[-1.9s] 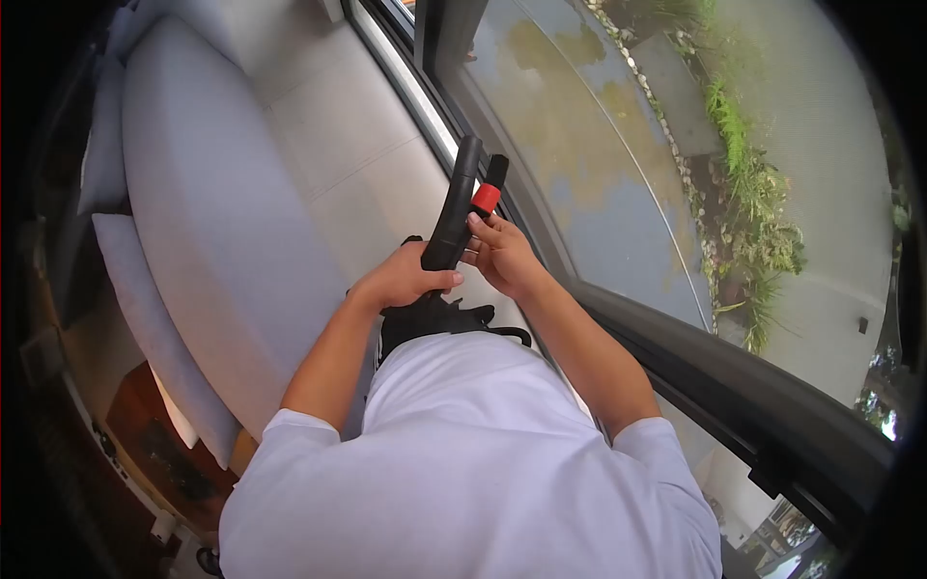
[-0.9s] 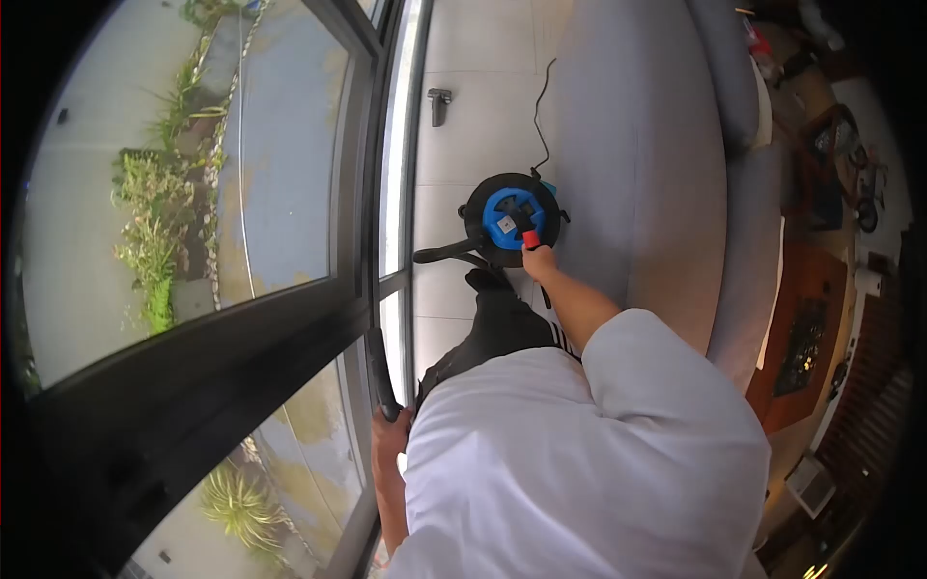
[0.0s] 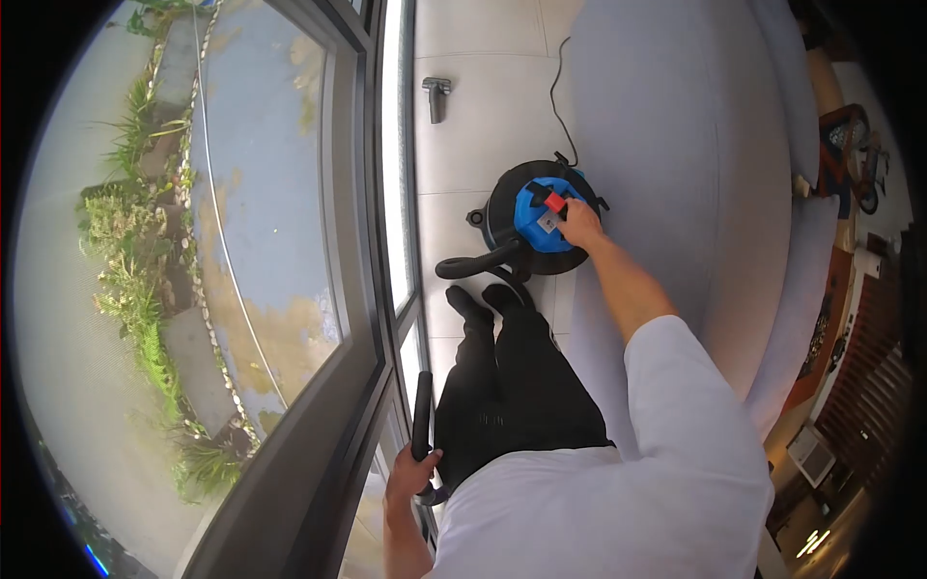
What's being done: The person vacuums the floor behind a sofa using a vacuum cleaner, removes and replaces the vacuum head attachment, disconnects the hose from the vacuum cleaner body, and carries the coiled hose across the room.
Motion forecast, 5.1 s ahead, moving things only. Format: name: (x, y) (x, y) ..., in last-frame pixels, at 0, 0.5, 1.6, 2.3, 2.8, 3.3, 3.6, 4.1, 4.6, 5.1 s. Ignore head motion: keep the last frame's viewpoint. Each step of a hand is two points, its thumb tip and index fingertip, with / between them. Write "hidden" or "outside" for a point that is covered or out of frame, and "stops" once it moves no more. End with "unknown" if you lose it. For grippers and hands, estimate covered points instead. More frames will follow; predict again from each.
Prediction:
black vacuum hose with curved handle: (422, 427) (426, 359) (443, 267) (442, 266) (431, 258) (448, 221) (435, 197) (440, 190) (428, 239) (442, 136)
red and black brush attachment: (556, 204) (566, 150) (564, 114) stops
gray T-shaped vacuum head: (436, 94) (436, 94) (436, 94) (436, 94) (436, 94) (437, 93) (427, 122) (431, 129) (419, 175) (448, 103)
left hand: (437, 449)/(428, 453) (445, 373)/(438, 386) (464, 281)/(450, 296) (464, 280)/(452, 295) (447, 262)/(427, 282) (451, 228)/(428, 237) (446, 199)/(429, 214) (451, 203)/(438, 206) (450, 247)/(441, 255) (453, 138)/(444, 147)
right hand: (560, 223)/(565, 207) (571, 155)/(569, 141) (558, 118)/(568, 103) (570, 154)/(580, 156) (489, 108)/(500, 100) (424, 109)/(443, 102) (421, 124)/(422, 130) (420, 160)/(422, 162) (420, 188)/(433, 204) (459, 256)/(466, 260)

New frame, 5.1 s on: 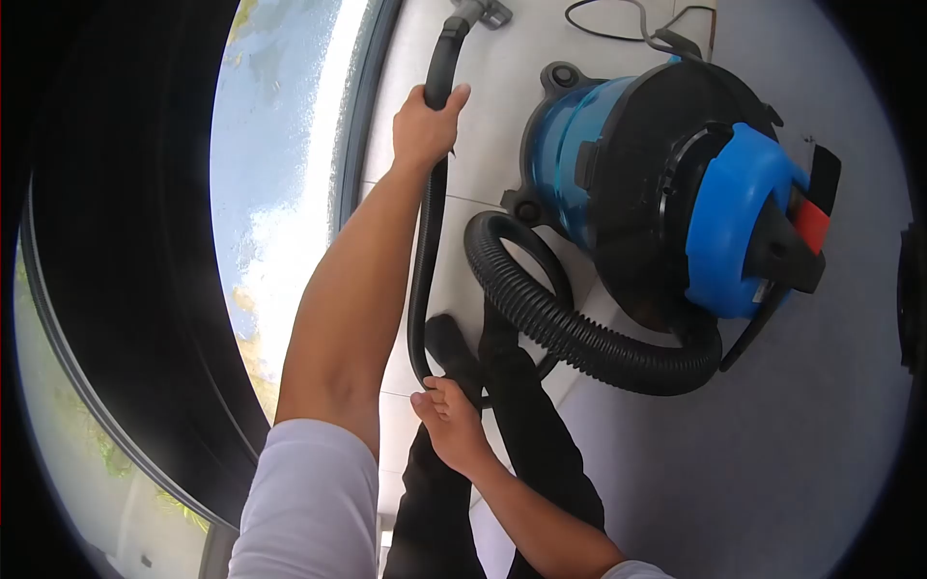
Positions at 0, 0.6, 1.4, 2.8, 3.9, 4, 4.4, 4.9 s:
black vacuum hose with curved handle: (439, 80) (376, 203) (395, 318) (373, 350) (500, 342) (536, 341) (444, 351) (524, 336)
gray T-shaped vacuum head: (477, 10) (390, 110) (432, 227) (383, 270) (592, 330) (620, 339) (532, 305) (584, 324)
left hand: (466, 90)/(438, 105) (402, 223)/(386, 237) (411, 347)/(397, 350) (397, 380)/(394, 382) (483, 366)/(483, 349) (516, 361)/(516, 343) (443, 381)/(441, 364) (503, 363)/(496, 342)
right hand: (413, 395)/(427, 381) (433, 388)/(444, 383) (438, 391)/(449, 386) (435, 402)/(446, 400) (522, 397)/(516, 400) (527, 396)/(520, 400) (521, 399)/(513, 402) (522, 388)/(516, 388)

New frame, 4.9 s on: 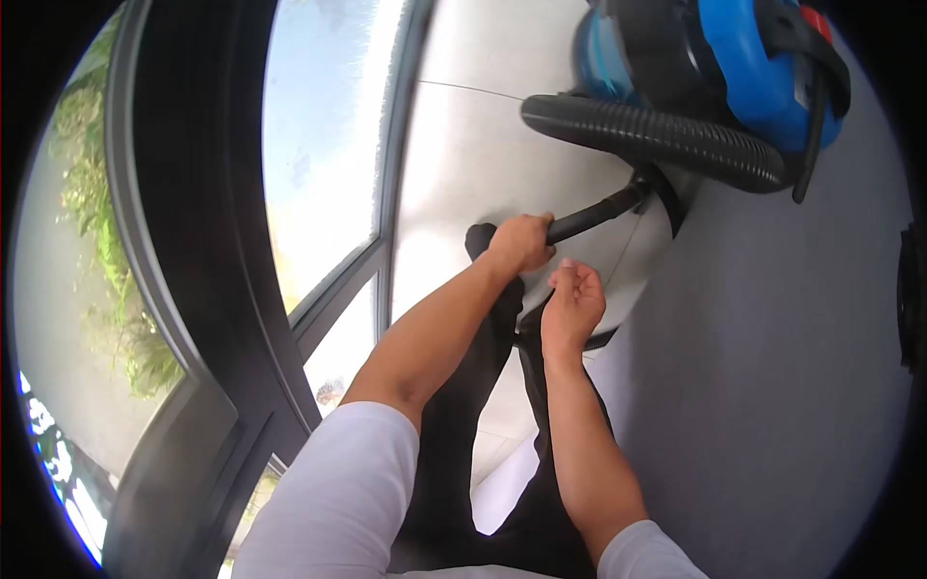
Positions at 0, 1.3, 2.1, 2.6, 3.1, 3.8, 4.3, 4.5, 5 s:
black vacuum hose with curved handle: (574, 224) (409, 350) (443, 377) (494, 388) (531, 381) (568, 359) (523, 346) (485, 375) (527, 371)
gray T-shaped vacuum head: (637, 191) (383, 312) (399, 363) (450, 379) (492, 384) (537, 375) (482, 353) (452, 384) (505, 392)
blue and black canister vacuum cleaner: (702, 69) (683, 60) outside stops
left hand: (549, 252)/(543, 230) (425, 366)/(426, 362) (454, 379)/(461, 374) (499, 384)/(509, 382) (529, 371)/(536, 365) (558, 344)/(565, 331) (521, 337)/(537, 333) (482, 365)/(496, 361) (514, 364)/(528, 353)
right hand: (567, 260)/(560, 264) (693, 17)/outside (473, 110)/(456, 18) (344, 391)/(339, 368) (348, 379)/(344, 361) (344, 364)/(339, 349) (340, 361)/(339, 347) (328, 359)/(326, 347) (346, 386)/(340, 370)

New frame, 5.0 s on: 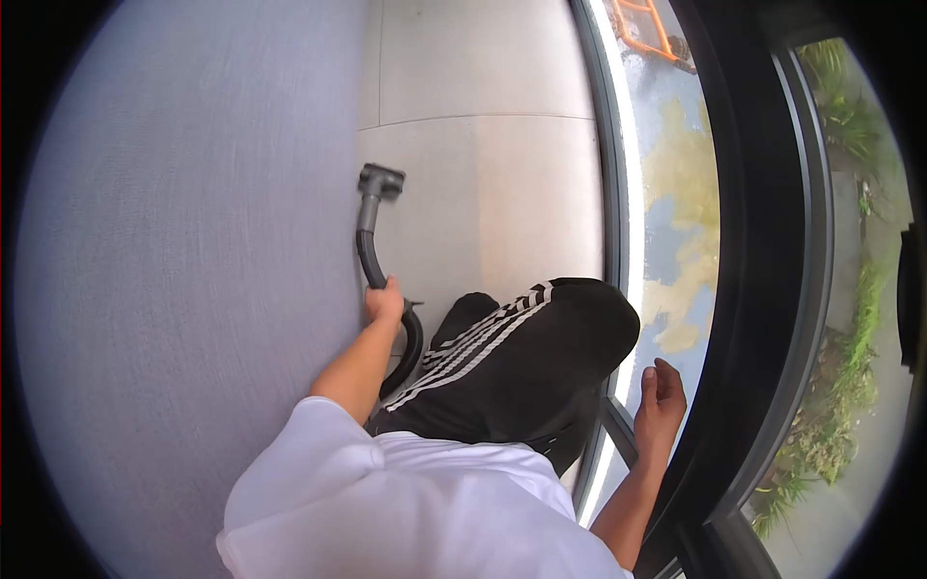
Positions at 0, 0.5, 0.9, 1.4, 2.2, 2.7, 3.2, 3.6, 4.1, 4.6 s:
black vacuum hose with curved handle: (369, 261) (390, 275) (484, 244) (526, 173) (530, 153) (538, 282) (512, 254) (532, 197) (534, 165) (522, 119)
gray T-shaped vacuum head: (378, 185) (417, 191) (553, 207) (594, 156) (593, 135) (591, 299) (588, 232) (597, 167) (585, 137) (572, 103)
left hand: (393, 274)/(384, 285) (405, 295)/(393, 300) (478, 268)/(467, 260) (519, 198)/(508, 189) (526, 179)/(514, 171) (503, 292)/(499, 280) (498, 274)/(490, 264) (525, 218)/(516, 211) (540, 185)/(514, 181) (524, 133)/(505, 131)
right hand: (652, 368)/(657, 360) (665, 379)/(671, 371) (647, 312)/(652, 307) (629, 323)/(634, 320) (610, 322)/(617, 321) (603, 319)/(609, 319) (594, 315)/(603, 313) (614, 304)/(620, 301) (612, 280)/(623, 274) (625, 260)/(635, 257)

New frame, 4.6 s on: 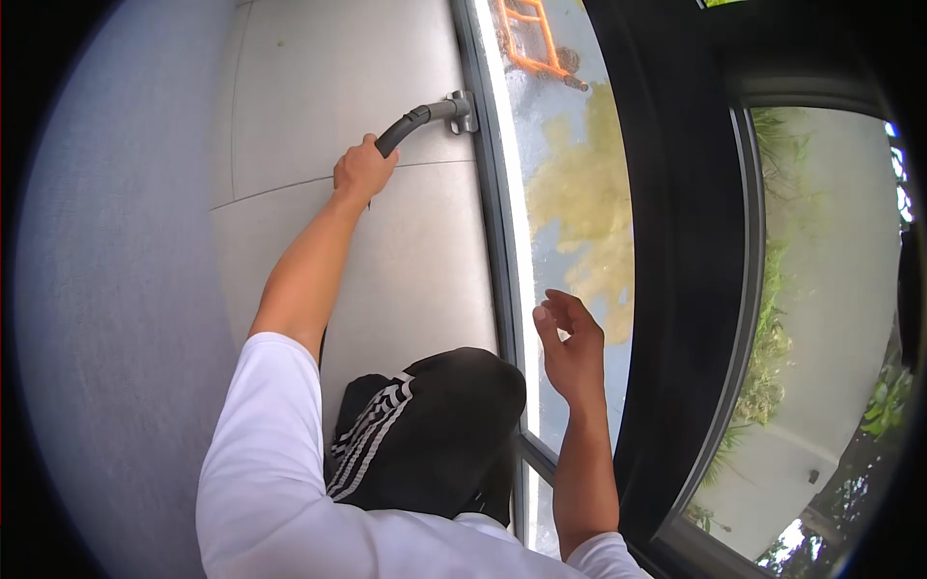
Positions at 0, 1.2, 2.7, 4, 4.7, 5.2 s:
black vacuum hose with curved handle: (394, 135) (407, 173) hidden (397, 388) (407, 371) (411, 339)
gray T-shaped vacuum head: (456, 111) (461, 123) hidden (490, 388) (488, 333) (483, 288)
left hand: (396, 152)/(374, 150) (403, 206)/(382, 193) unknown
right hand: (541, 307)/(548, 297) (732, 240)/(786, 232) unknown

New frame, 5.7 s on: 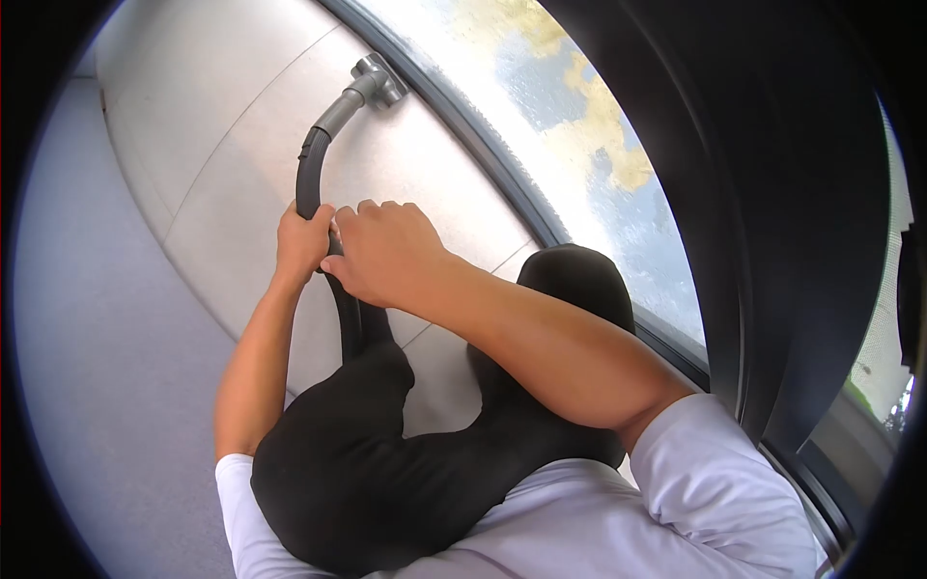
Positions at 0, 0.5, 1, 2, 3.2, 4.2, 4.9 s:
black vacuum hose with curved handle: (309, 177) (452, 265) (388, 247) (261, 355) (167, 216) (174, 232) (145, 161)
gray T-shaped vacuum head: (372, 85) (517, 261) (508, 227) (218, 282) (143, 180) (146, 174) (143, 99)
left hand: (332, 213)/(328, 220) (428, 293)/(427, 274) (385, 269)/(382, 257) (280, 346)/(281, 356) (193, 216)/(192, 231) (191, 226)/(189, 245) (157, 165)/(156, 184)
right hand: (333, 266)/(360, 238) (335, 288)/(362, 259) (354, 256)/(380, 227) (341, 237)/(362, 196) (350, 189)/(366, 165) (121, 155)/(133, 107) (103, 168)/(108, 127)

